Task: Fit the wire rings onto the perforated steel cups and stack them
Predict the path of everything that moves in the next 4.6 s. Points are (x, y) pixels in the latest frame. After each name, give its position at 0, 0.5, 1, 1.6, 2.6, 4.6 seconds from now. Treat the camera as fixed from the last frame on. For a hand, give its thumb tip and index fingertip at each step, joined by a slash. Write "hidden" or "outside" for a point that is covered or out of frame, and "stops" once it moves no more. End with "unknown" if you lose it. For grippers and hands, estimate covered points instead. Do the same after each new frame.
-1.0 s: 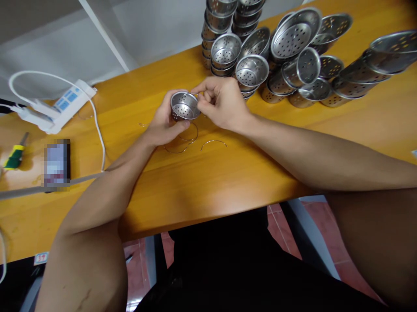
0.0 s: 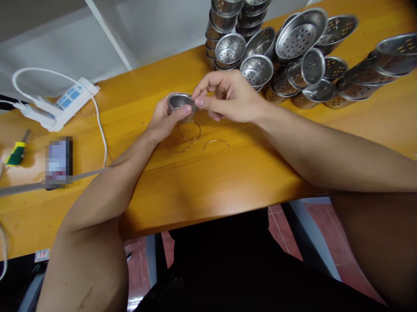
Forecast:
small perforated steel cup: (181, 106) (184, 108) (185, 108) (184, 108) (186, 104) (268, 64)
left hand: (188, 110)/(187, 104) (195, 126)/(189, 105) (199, 127)/(191, 105) (199, 127)/(190, 104) (197, 126)/(186, 91) (191, 122)/(191, 103)
right hand: (187, 106)/(193, 102) (191, 114)/(197, 114) (184, 115)/(200, 112) (193, 115)/(200, 116) (185, 126)/(180, 113) (253, 91)/(243, 55)

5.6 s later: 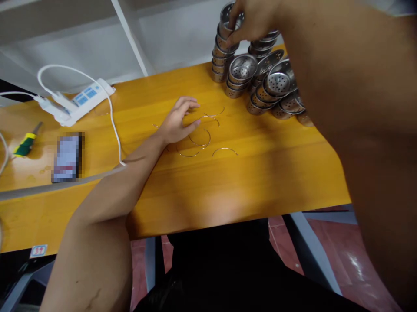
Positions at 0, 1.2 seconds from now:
small perforated steel cup: (230, 20) (198, 20)
tall stack of perforated steel cups: (222, 50) (196, 56)
left hand: (201, 124)/(198, 108) (194, 113)/(187, 92)
right hand: (219, 48)/(227, 29) (189, 57)/(198, 43)

